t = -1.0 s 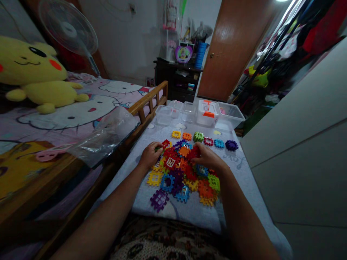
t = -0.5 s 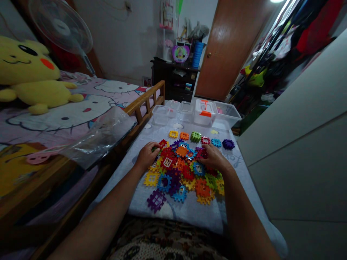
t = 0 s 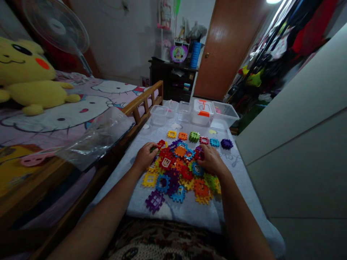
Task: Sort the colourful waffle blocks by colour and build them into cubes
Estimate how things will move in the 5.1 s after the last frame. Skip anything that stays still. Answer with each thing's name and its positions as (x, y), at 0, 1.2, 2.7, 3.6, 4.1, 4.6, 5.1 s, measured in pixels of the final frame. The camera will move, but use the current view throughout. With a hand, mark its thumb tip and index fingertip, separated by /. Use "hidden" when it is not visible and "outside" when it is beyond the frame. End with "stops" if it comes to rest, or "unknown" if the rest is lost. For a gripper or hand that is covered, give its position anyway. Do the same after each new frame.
red waffle block: (200, 152) (210, 140) (205, 139) stops
orange waffle block: (181, 151) (181, 151) (181, 151) (181, 151) (182, 152) (190, 159) (190, 159)
purple window waffle block: hidden (200, 151) (200, 151) (196, 157) (197, 157) (200, 158) (202, 158)
left hand: (158, 149)/(159, 149) (158, 149)/(159, 148) (158, 148)/(159, 148) (175, 143)/(179, 142) (184, 150)/(182, 151) (184, 152)/(186, 152) (162, 149)/(161, 148)
right hand: (199, 159)/(198, 149) (208, 146)/(208, 138) (204, 150)/(203, 145) (203, 158)/(201, 155) (206, 155)/(204, 152) (207, 156)/(204, 153) (215, 154)/(213, 152)

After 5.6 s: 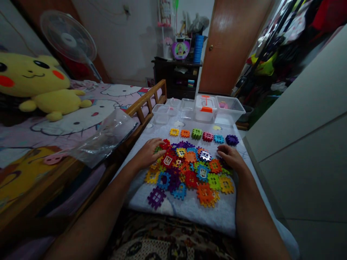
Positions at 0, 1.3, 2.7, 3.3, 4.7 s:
purple window waffle block: (156, 197) (157, 196) (175, 166) (175, 171) (177, 159)
left hand: (166, 151)/(166, 146) (151, 194)/(153, 192) (171, 161)/(174, 160) (175, 186)/(178, 176) (172, 155)/(179, 151)

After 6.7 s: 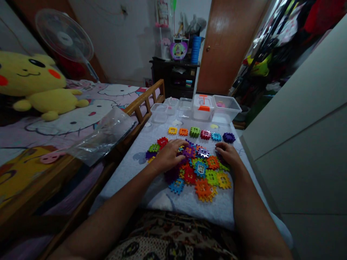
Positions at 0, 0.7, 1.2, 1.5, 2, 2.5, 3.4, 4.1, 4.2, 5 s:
purple window waffle block: (188, 152) hidden hidden hidden (182, 159) stops
purple window waffle block: (203, 152) (204, 152) (204, 152) (202, 145) (157, 128) (161, 129) stops
left hand: (183, 156)/(190, 147) (196, 157)/(208, 145) (203, 159)/(209, 146) (201, 151)/(205, 140) (159, 134)/(159, 128) (160, 135)/(163, 129) (160, 134)/(162, 132) (159, 135)/(162, 125) (158, 136)/(161, 126) (178, 156)/(184, 152)

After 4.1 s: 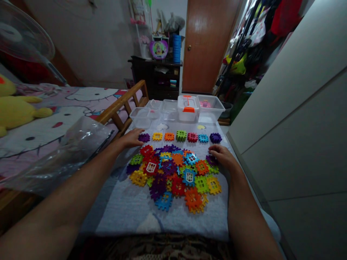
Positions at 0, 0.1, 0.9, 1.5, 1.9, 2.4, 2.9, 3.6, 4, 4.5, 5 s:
left hand: (142, 143)/(146, 131) (141, 144)/(144, 132) (163, 167)/(169, 160) (166, 187)/(164, 175) (161, 184)/(166, 175) (154, 174)/(158, 168) (163, 181)/(158, 165) (168, 172)/(169, 171) (168, 161)/(170, 159) (155, 189)/(157, 175) (148, 188)/(160, 172)
right hand: (210, 152)/(208, 151) (209, 152)/(207, 151) (205, 158)/(206, 158) (204, 155)/(205, 157) (204, 151)/(204, 151) stops

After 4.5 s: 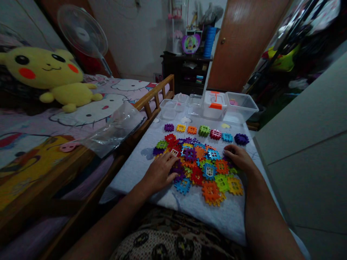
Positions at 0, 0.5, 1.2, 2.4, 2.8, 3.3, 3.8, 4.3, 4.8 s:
purple window waffle block: (189, 154) (189, 154) (191, 154) (165, 126) (169, 125) stops
left hand: (175, 173)/(179, 162) (169, 171)/(181, 160) (188, 160)/(197, 150) (166, 133)/(168, 121) (167, 130)/(172, 121) (166, 132)/(172, 123) (166, 131)/(173, 126) (165, 131)/(173, 126) (165, 130)/(174, 123)

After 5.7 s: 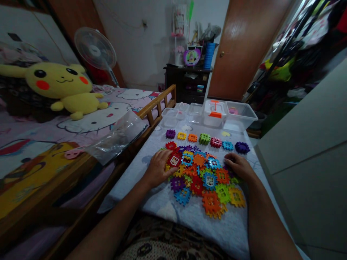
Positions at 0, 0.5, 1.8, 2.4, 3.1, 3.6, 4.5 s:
light blue waffle block: (214, 163) (214, 163) (212, 162) (213, 164) (215, 159) (217, 155) (213, 163)
left hand: (177, 168)/(175, 153) (176, 161)/(176, 160) (182, 167)/(192, 157) (184, 165)/(192, 161) (201, 166)/(206, 156) (211, 166)/(214, 150) (189, 170)/(194, 162)
right hand: (225, 160)/(224, 161) (225, 160)/(224, 161) (218, 168)/(216, 157) (216, 169)/(216, 160) (218, 158)/(217, 152) (221, 156)/(221, 150) (214, 171)/(211, 157)

